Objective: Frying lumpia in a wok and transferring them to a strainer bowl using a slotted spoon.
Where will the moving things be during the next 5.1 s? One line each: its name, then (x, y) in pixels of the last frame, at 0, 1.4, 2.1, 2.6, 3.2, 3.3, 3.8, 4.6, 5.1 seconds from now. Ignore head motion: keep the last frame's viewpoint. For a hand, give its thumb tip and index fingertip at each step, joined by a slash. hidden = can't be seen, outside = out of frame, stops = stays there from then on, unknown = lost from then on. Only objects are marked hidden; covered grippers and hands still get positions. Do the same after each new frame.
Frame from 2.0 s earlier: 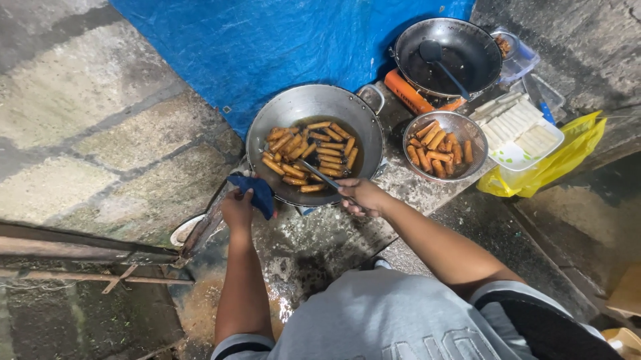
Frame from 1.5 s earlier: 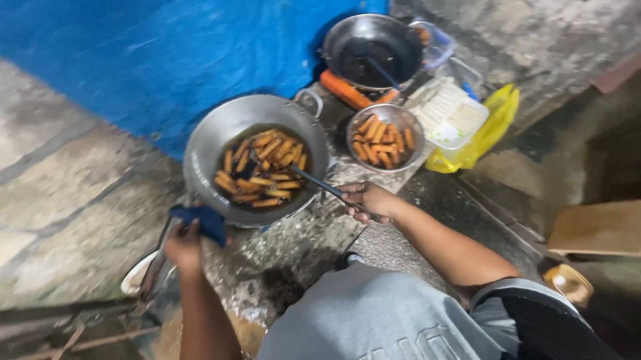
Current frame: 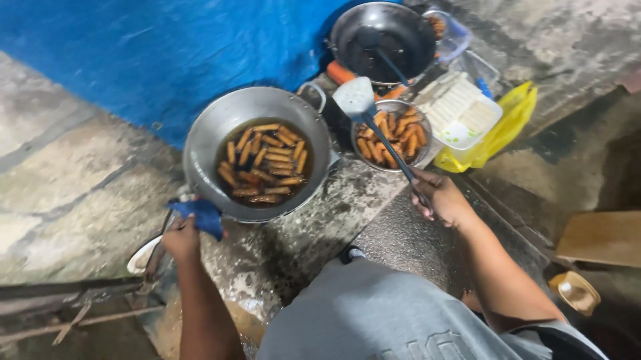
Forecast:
dark slotted spoon: (386, 142) (274, 183) (340, 187) (302, 174) (299, 139) (306, 135) (309, 184) (281, 192) (272, 202)
right hand: (414, 184)/(408, 171) (305, 208)/(296, 197) (415, 213)/(409, 214) (349, 205)/(336, 197) (333, 169)/(326, 156) (336, 170)/(332, 155) (331, 198)/(328, 193) (324, 235)/(311, 217) (318, 242)/(304, 228)

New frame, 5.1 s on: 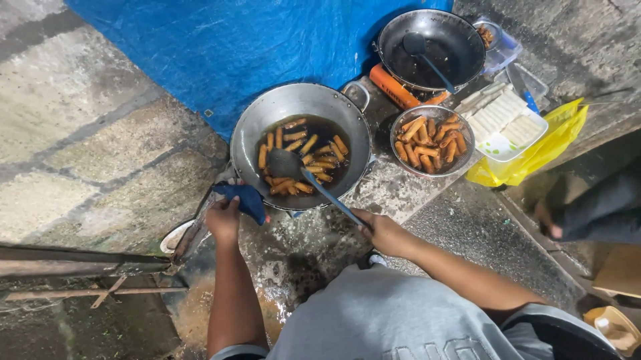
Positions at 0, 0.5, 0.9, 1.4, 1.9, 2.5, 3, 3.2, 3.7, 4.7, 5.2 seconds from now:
dark slotted spoon: (319, 187) (323, 180) (350, 155) (368, 191) (339, 188) (334, 194) (335, 195) (335, 192) (334, 190) (351, 183) (342, 197)
blue pot holder cloth: (243, 199) (245, 199) (243, 198) (237, 201) (233, 185) (236, 191) (236, 194) (236, 193) (237, 195) (231, 196) (238, 193)
left hand: (235, 197)/(228, 200) (235, 197)/(229, 200) (235, 195)/(227, 197) (230, 193)/(217, 198) (261, 175)/(252, 150) (231, 191)/(221, 192) (229, 195)/(227, 192) (230, 195)/(222, 192) (232, 194)/(225, 194) (227, 194)/(218, 195) (263, 193)/(243, 174)
right hand: (359, 229)/(346, 216) (361, 222)/(350, 206) (377, 201)/(371, 179) (381, 213)/(380, 208) (366, 233)/(360, 213) (350, 231)/(356, 217) (356, 236)/(356, 211) (362, 228)/(352, 214) (356, 228)/(347, 211) (378, 229)/(368, 201) (381, 227)/(359, 206)

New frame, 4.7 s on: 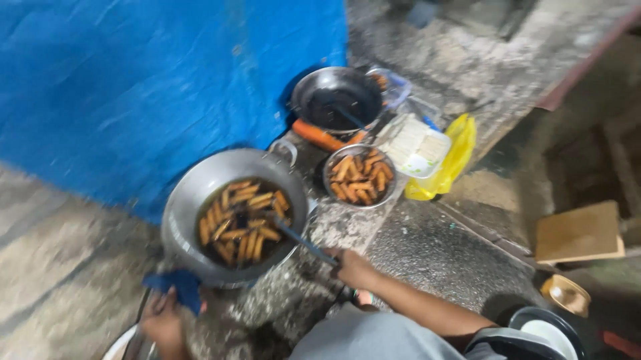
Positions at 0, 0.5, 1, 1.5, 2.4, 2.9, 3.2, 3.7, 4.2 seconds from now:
dark slotted spoon: (298, 239) (292, 257) (285, 239) (282, 190) (304, 230) (291, 228) (280, 219) (302, 203) (268, 218)
left hand: (172, 287)/(161, 290) (212, 275)/(184, 261) (176, 284)/(162, 290) stops
right hand: (336, 276)/(320, 251) (336, 276)/(311, 260) (326, 261)/(306, 254) (309, 207)/(306, 198) (355, 249)/(354, 252) (342, 250)/(344, 253) (316, 244)/(310, 236) (326, 217)/(326, 211) (284, 220)/(281, 224)

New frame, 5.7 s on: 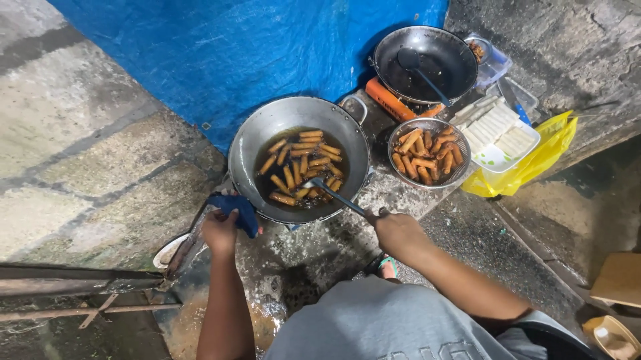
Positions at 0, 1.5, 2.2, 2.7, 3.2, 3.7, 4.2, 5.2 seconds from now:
dark slotted spoon: (345, 201) (333, 171) (377, 199) (348, 198) (344, 175) (370, 162) (334, 196) (306, 190)
right hand: (386, 238)/(374, 229) (355, 193)/(352, 188) (428, 229)/(425, 231) (395, 230)/(393, 232) (374, 207)/(366, 196) (386, 182)/(383, 178) (350, 202)/(344, 210) (327, 211)/(328, 208)

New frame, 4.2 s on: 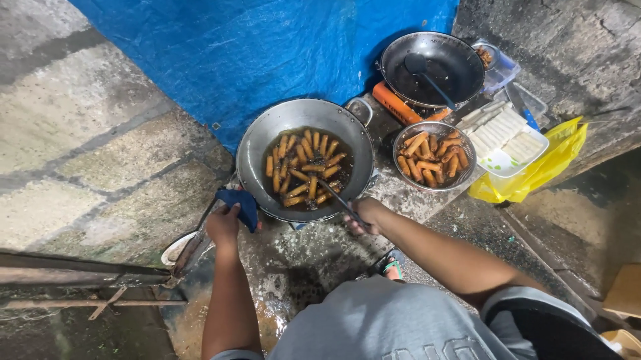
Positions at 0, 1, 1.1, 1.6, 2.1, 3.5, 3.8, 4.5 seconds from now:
dark slotted spoon: (335, 197) (308, 190) (306, 190) (302, 197) (304, 197) (383, 178) (445, 173) (460, 174)
spoonful of fried lumpia: hidden (281, 165) (281, 165) (275, 165) (273, 166) (339, 138) (415, 129) (419, 145)
right hand: (351, 203)/(345, 211) (329, 211)/(330, 209) (327, 212)/(328, 209) (319, 226)/(321, 221) (322, 222)/(324, 217) (408, 196)/(402, 197) (467, 197)/(458, 198) (467, 210)/(464, 207)

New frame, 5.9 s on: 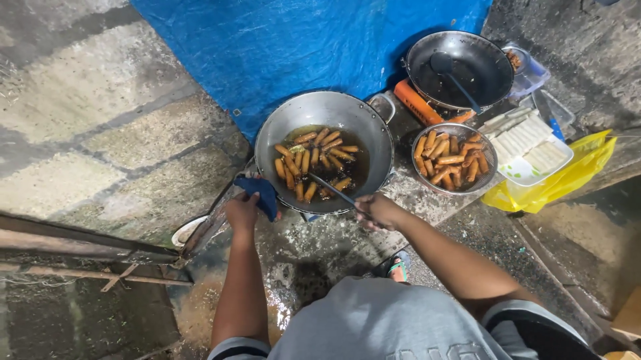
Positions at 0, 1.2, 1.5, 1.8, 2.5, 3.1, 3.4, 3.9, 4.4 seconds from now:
dark slotted spoon: (330, 188) (337, 214) (353, 219) (358, 196) (467, 178) (490, 181) (495, 191) (493, 188) (494, 185)
spoonful of fried lumpia: hidden (295, 190) (304, 192) (319, 165) (446, 134) (466, 147) hidden hidden hidden
right hand: (359, 205)/(355, 204) (363, 230)/(356, 233) (379, 231)/(371, 233) (384, 213)/(378, 215) (482, 204)/(476, 206) (494, 222)/(499, 223) (513, 238)/(516, 233) (500, 230)/(504, 230) (507, 224)/(510, 230)

